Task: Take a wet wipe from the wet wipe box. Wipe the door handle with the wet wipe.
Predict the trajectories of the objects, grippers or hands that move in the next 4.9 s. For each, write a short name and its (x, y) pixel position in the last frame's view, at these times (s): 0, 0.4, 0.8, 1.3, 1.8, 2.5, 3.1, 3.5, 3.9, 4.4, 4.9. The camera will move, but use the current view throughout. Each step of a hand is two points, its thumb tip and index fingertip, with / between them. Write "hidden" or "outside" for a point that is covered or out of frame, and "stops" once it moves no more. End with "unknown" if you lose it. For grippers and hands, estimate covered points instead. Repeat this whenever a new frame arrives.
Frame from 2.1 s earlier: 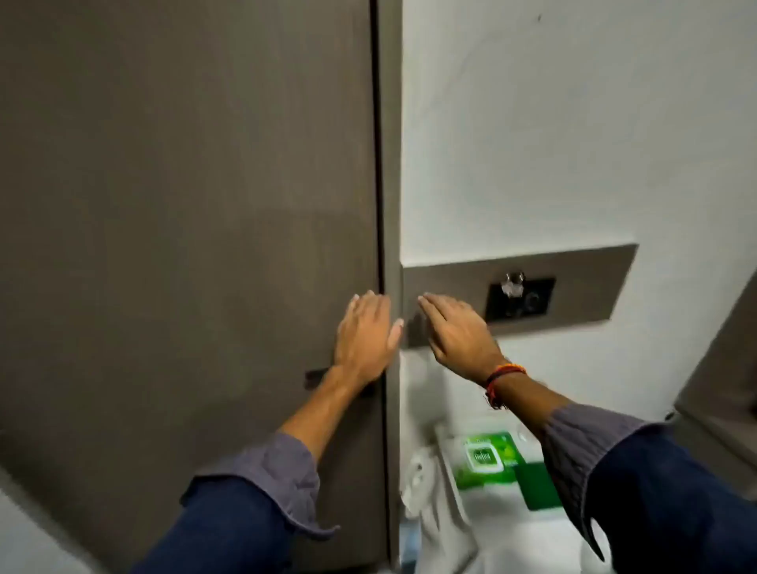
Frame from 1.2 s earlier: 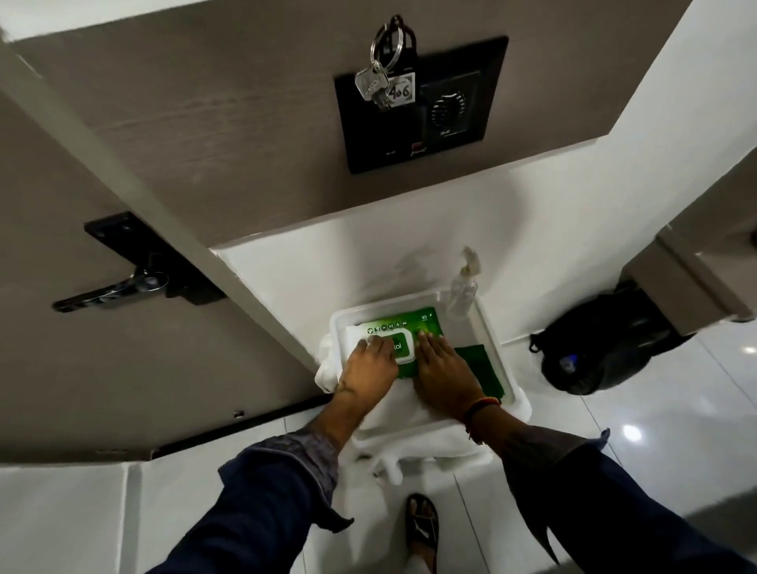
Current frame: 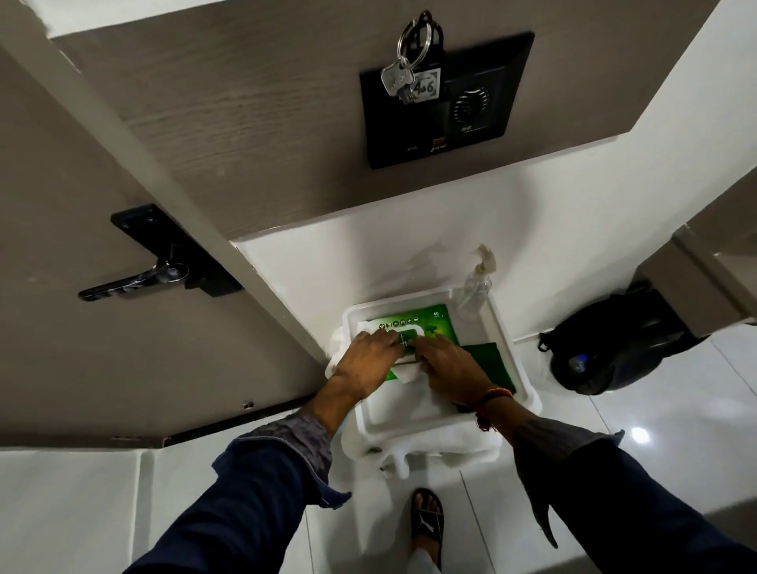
white wet wipe: (406, 370) (387, 348) (310, 370) (169, 397) (119, 367) (143, 335) (178, 357) (159, 288) (109, 293) (147, 288) (81, 299)
left hand: (384, 359)/(400, 351) (361, 338)/(371, 328) (305, 350)/(297, 356) (169, 387)/(159, 390) (79, 357)/(77, 360) (116, 338)/(125, 342) (102, 348)/(115, 355) (118, 294)/(106, 259) (160, 310)/(125, 278) (214, 279)/(154, 270) (116, 265)/(79, 293)
right hand: (430, 363)/(417, 351) (412, 352)/(413, 354) (331, 372)/(321, 378) (176, 362)/(176, 387) (173, 353)/(145, 367) (170, 313)/(171, 318) (208, 326)/(211, 320) (166, 263)/(179, 262) (177, 251)/(137, 177) (196, 202)/(134, 128) (189, 201)/(136, 127)

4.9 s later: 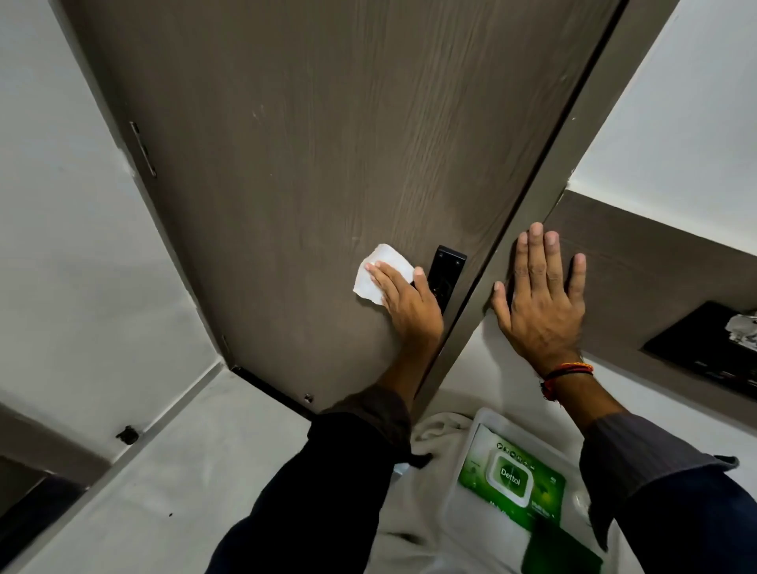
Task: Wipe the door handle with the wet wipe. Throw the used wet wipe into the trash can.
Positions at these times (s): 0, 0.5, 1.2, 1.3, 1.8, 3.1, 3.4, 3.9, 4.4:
white wet wipe: (382, 273) (384, 270) (375, 273) (390, 277) (426, 283) (414, 286) (409, 283) (413, 285) (470, 395)
left hand: (419, 272)/(381, 268) (414, 268)/(402, 261) (413, 299)/(382, 269) (424, 311)/(396, 275) (407, 312)/(434, 299) (410, 313)/(417, 284) (412, 316)/(417, 285) (412, 317)/(423, 291) (449, 408)/(476, 395)
right hand: (503, 276)/(534, 232) (501, 278)/(532, 234) (499, 278)/(528, 236) (500, 278)/(529, 237) (504, 278)/(532, 237) (500, 280)/(530, 238) (498, 275)/(525, 233) (496, 281)/(525, 237) (534, 375)/(472, 394)

